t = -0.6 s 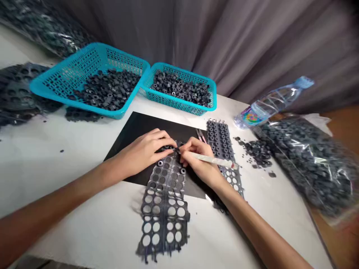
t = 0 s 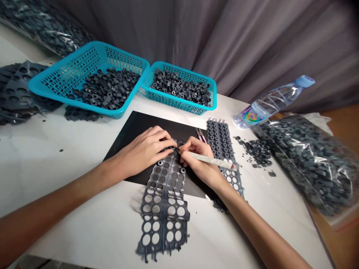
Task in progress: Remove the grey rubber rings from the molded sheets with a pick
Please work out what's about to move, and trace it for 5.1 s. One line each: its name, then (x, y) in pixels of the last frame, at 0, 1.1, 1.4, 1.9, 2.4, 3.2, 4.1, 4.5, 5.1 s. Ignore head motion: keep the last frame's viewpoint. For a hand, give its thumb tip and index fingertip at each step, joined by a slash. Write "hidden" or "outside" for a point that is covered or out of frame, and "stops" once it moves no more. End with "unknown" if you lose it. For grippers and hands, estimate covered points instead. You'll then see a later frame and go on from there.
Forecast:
white pen-shaped pick: (209, 159) (215, 160) (217, 161) (215, 162) (213, 162) (213, 162) (212, 161) (208, 160) (205, 152)
mostly emptied grey molded rubber sheet: (166, 199) (166, 191) stops
small grey rubber ring: (177, 149) (175, 143) (181, 151) (182, 152) (178, 150) (158, 106) hidden hidden hidden
left hand: (171, 150)/(177, 147) (174, 142)/(176, 140) (177, 149)/(183, 147) (178, 148)/(184, 147) (177, 146)/(185, 146) (147, 106)/(157, 99) (171, 143)/(175, 139) (167, 146)/(173, 143) (167, 147)/(173, 142)
right hand: (181, 153)/(184, 154) (186, 145)/(188, 149) (187, 142)/(190, 148) (186, 144)/(188, 148) (185, 146)/(187, 149) (185, 145)/(187, 149) (181, 147)/(184, 152) (183, 146)/(184, 151) (179, 146)/(179, 146)

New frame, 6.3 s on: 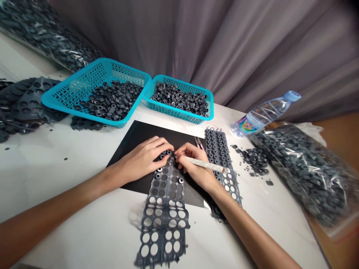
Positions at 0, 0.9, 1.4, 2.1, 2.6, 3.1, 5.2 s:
white pen-shaped pick: (201, 164) (200, 167) (202, 167) (206, 164) (210, 179) (237, 165) (272, 147)
small grey rubber ring: (169, 152) (166, 145) (164, 140) (176, 156) (173, 152) hidden hidden
small grey rubber ring: (158, 176) (158, 176) (158, 176) (158, 176) (158, 176) (158, 176) (155, 169)
left hand: (167, 156)/(173, 152) (165, 154)/(169, 157) (163, 135)/(163, 136) (174, 151)/(183, 153) (174, 148)/(176, 150) (173, 153)/(173, 151) (161, 172)/(163, 165)
right hand: (178, 157)/(178, 157) (177, 158)/(177, 160) (178, 158)/(178, 160) (182, 151)/(182, 154) (189, 149)/(184, 148) (203, 150)/(206, 157) (244, 139)/(246, 147)

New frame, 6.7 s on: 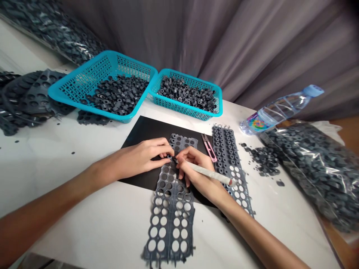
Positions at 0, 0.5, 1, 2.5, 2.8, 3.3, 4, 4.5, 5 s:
white pen-shaped pick: (205, 172) (205, 173) (200, 176) (217, 184) (221, 178) (219, 170) (217, 159) (208, 159) (206, 158)
left hand: (170, 160)/(173, 158) (167, 159)/(173, 160) (165, 159)/(173, 163) (178, 148)/(179, 145) (179, 152)/(178, 147) (172, 152)/(176, 150) stops
right hand: (180, 162)/(179, 161) (179, 163)/(179, 163) (176, 161)/(179, 167) (191, 152)/(186, 149) (192, 152)/(191, 153) unknown

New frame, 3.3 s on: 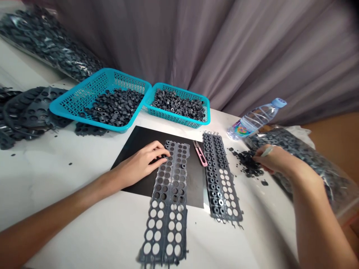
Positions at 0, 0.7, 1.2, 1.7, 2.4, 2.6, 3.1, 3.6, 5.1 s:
white pen-shaped pick: (207, 172) (206, 163) (198, 164) stops

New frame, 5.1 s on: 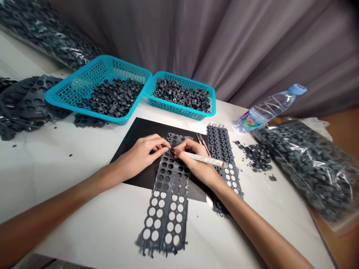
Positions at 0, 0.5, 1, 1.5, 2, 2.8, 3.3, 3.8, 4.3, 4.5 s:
white pen-shaped pick: (201, 158) (201, 158) (200, 160) (199, 161) (195, 167) (200, 162) stops

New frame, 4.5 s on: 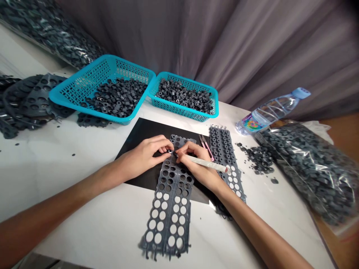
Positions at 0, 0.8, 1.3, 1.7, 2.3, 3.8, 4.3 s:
white pen-shaped pick: (204, 162) (203, 163) (201, 166) (203, 166) (211, 163) (249, 150) (207, 148)
small grey rubber ring: (171, 151) (173, 153) (171, 144) (168, 132) (181, 156) hidden hidden
left hand: (172, 153)/(174, 152) (171, 153)/(176, 154) (166, 151)/(174, 157) (164, 128)/(168, 129) (179, 152)/(186, 152) (171, 146)/(176, 147) (171, 147)/(177, 144)
right hand: (179, 154)/(179, 157) (180, 156)/(180, 158) (178, 156)/(180, 160) (180, 157)/(181, 160) (186, 154)/(184, 154) (224, 143)/(221, 144) (184, 145)/(183, 146)

